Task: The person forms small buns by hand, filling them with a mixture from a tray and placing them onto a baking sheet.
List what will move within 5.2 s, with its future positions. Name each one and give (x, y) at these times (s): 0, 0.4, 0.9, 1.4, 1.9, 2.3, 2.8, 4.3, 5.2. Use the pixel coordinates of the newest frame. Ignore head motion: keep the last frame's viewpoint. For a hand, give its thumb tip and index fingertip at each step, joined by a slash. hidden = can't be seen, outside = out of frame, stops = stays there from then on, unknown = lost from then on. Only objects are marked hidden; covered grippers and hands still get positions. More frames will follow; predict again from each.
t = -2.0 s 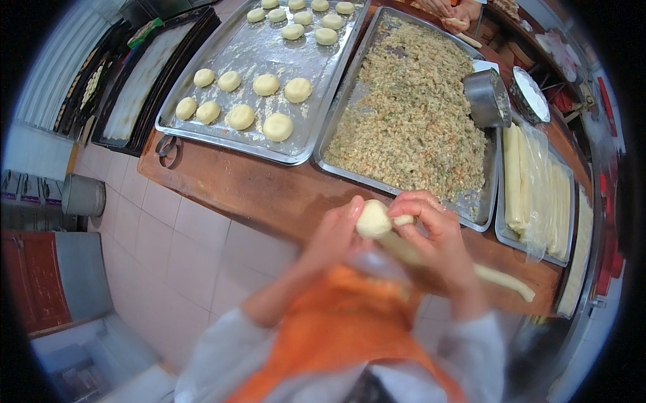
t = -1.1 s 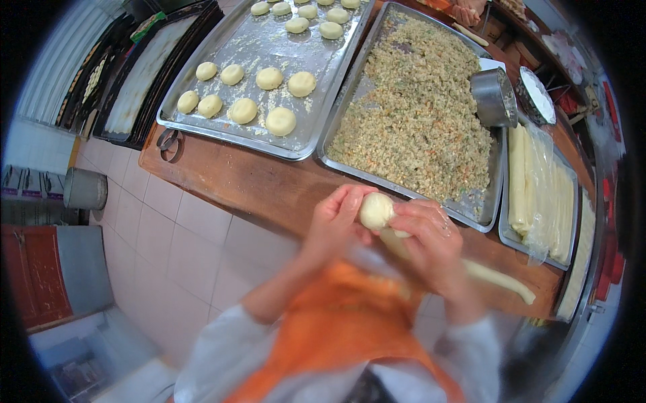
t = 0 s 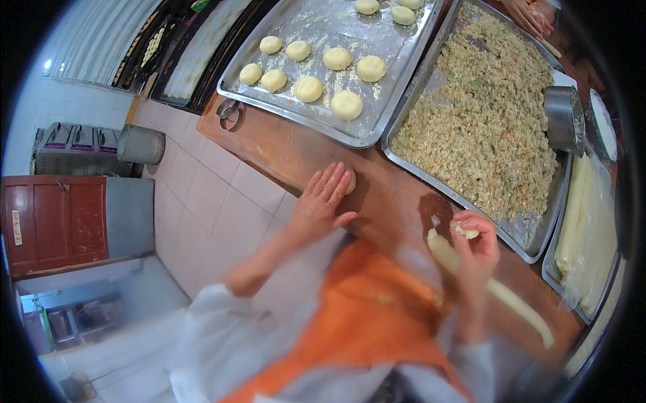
round filled dough bun: (346, 181) (343, 173) (371, 79) (387, 39) stops
small dough scrap: (466, 232) (467, 235) (465, 227) (475, 233) (451, 212) (443, 241) hidden hidden hidden
left hand: (354, 212)/(348, 172) (340, 176)/(332, 150) (377, 92)/(364, 47) (377, 32)/(369, 29) (450, 218)/(455, 198) (434, 242)/(442, 232) (439, 248)/(443, 235) (396, 239)/(409, 202) (401, 236)/(415, 202)
right hand: (453, 231)/(463, 225) (454, 234)/(464, 230) (452, 228)/(461, 221) (458, 235)/(467, 228) (465, 224)/(464, 208) (445, 268)/(460, 248) (442, 265)/(455, 245) (495, 212)/(497, 177) (459, 145)/(458, 134)

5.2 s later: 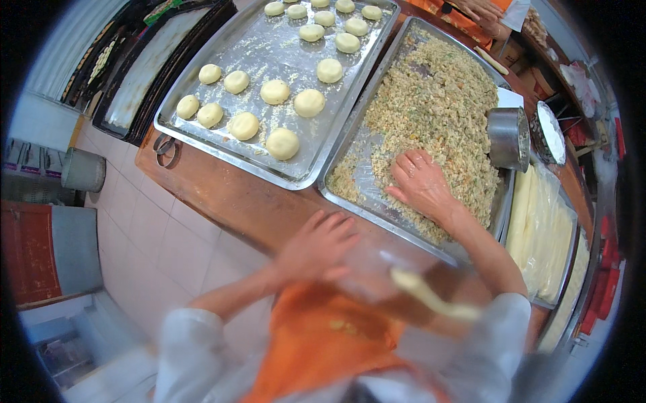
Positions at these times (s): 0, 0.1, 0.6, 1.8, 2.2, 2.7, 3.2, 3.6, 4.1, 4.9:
round filled dough bun: hidden hidden hidden (372, 216) (395, 200) (417, 190) (443, 203) (428, 201) (430, 213) (437, 194)
ball of nut filling: hidden hidden hidden hidden (450, 173) (445, 184) (439, 196) (434, 206) (435, 201) (437, 194)
left hand: (345, 270)/(356, 236) (345, 271)/(357, 237) (346, 270)/(355, 236) (371, 198)/(396, 193) (383, 168)/(416, 173) (404, 162)/(427, 161) (448, 168)/(446, 146) (426, 165)/(439, 167) (432, 191)/(441, 186) (426, 168)/(446, 170)
right hand: (399, 176)/(398, 166) (398, 174)/(400, 166) (409, 122)/(410, 151) (454, 142)/(446, 152) (465, 158)/(449, 159) (427, 209)/(435, 187) (442, 219)/(451, 197) (430, 222)/(439, 205) (428, 226)/(434, 207) (488, 176)/(472, 162)

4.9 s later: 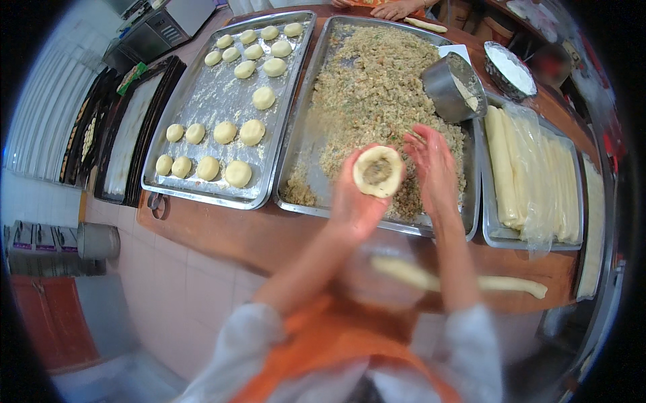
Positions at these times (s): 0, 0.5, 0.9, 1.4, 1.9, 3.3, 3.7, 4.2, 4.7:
round filled dough bun: (378, 171) (384, 169) (382, 180) (388, 212) (387, 220) (366, 245) (361, 250) (351, 254) (344, 256)
left hand: (357, 151)/(378, 145) (368, 144)/(386, 143) (363, 156)/(385, 157) (395, 215)/(404, 189) (359, 213)/(382, 202) (354, 256)/(366, 235) (356, 248)/(366, 230) (346, 254)/(354, 226) (355, 270)/(347, 229)
right hand: (428, 133)/(411, 127) (382, 162)/(380, 145) (369, 196)/(378, 152) (379, 231)/(378, 179) (373, 221)/(374, 201) (339, 256)/(331, 220) (348, 242)/(329, 226) (345, 242)/(324, 236) (354, 230)/(329, 244)

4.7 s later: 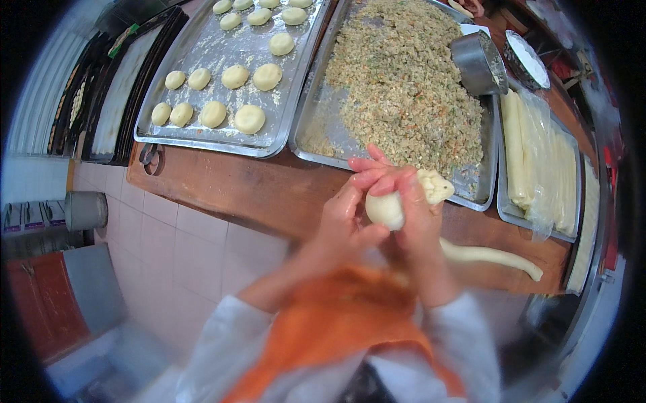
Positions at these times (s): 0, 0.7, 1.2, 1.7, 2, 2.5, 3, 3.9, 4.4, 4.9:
round filled dough bun: (386, 209) (377, 207) (367, 209) (351, 199) (349, 210) (348, 205) (346, 204) (257, 189) (262, 194) (258, 187)
small dough scrap: hidden hidden (399, 180) (392, 183) (385, 205) (388, 194) (384, 217) (430, 202) (414, 191) (416, 194)
left hand: (395, 225)/(383, 180) (383, 234)/(373, 186) (358, 216)/(369, 195) (338, 195)/(342, 163) (342, 201)/(356, 185) (331, 190)/(339, 171) (330, 180)/(344, 180) (265, 200)/(251, 173) (281, 222)/(262, 186) (262, 192)/(248, 171)
right hand: (405, 178)/(373, 193) (393, 167)/(362, 181) (379, 180)/(349, 183) (373, 202)/(368, 168) (379, 215)/(365, 196) (374, 207)/(366, 187) (381, 221)/(375, 208) (417, 202)/(432, 195) (402, 194)/(413, 185) (402, 199)/(415, 189)

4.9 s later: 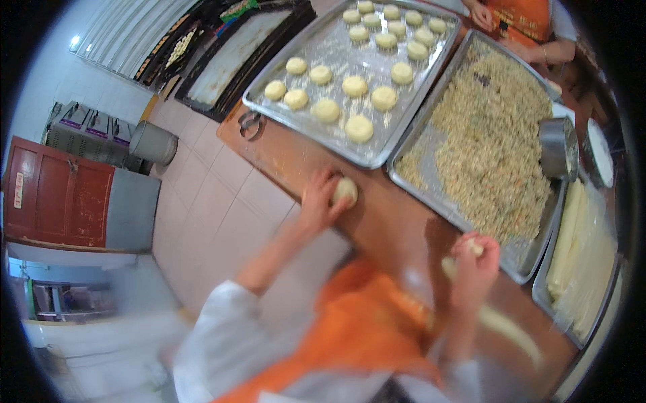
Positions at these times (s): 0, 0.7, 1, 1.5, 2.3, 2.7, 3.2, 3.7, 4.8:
round filled dough bun: (344, 191) (371, 62) stops
round filled dough bun: hidden hidden hidden hidden (459, 277) (470, 283) (475, 276) hidden (404, 253)
long dough rope: (495, 319) (495, 319) (495, 319) (495, 319) (515, 330) (521, 336) (521, 336) (516, 317) (516, 317)
small dough scrap: (474, 247) (467, 244) (465, 248) (444, 249) hidden hidden hidden hidden hidden
left hand: (344, 197)/(339, 174) (375, 60)/(364, 56) (355, 51)/(353, 48) (442, 239)/(446, 232) (456, 280)/(461, 268) (470, 281)/(485, 265) (477, 278)/(481, 270) (408, 271)/(423, 238) (402, 254)/(415, 236)
right hand: (462, 247)/(475, 242) (453, 245)/(466, 240) (454, 248)/(467, 241) (466, 268)/(463, 251) (456, 294)/(474, 278) (456, 299)/(462, 289) (462, 308)/(469, 303) (505, 219)/(507, 209) (496, 148)/(492, 161)

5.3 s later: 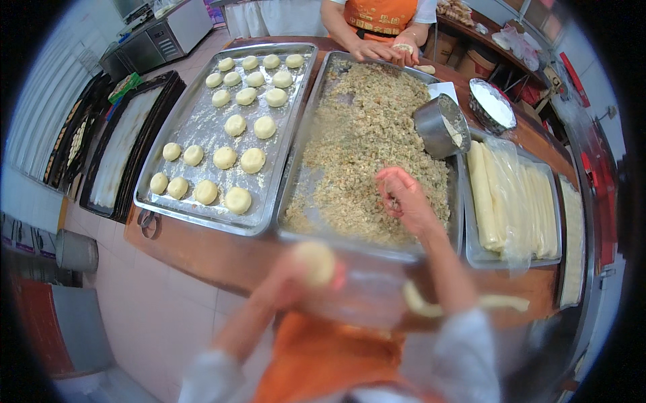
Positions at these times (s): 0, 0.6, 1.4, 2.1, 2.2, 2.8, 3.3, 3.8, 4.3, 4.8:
round filled dough bun: (313, 264) (349, 197) (361, 209) (361, 212) (360, 214) (355, 203) (363, 221) (373, 232) (365, 244) (357, 256)
ball of nut filling: (393, 201) (377, 194) (367, 207) (360, 205) (360, 205) (355, 203) (364, 218) (373, 233) hidden hidden
left hand: (311, 267)/(328, 255) (335, 182)/(348, 170) (344, 184)/(367, 180) (343, 197)/(357, 190) (343, 199)/(357, 186) (335, 187)/(351, 182) (353, 200)/(367, 200) (354, 202)/(380, 207) (370, 261)/(383, 243) (348, 251)/(357, 235)
right hand: (387, 174)/(382, 177) (382, 208)/(383, 184) (369, 225)/(372, 201) (371, 220)/(370, 207) (369, 223)/(369, 208) (379, 201)/(387, 177) (356, 218)/(362, 189) (364, 258)/(376, 203) (360, 271)/(350, 238) (354, 247)/(355, 238)

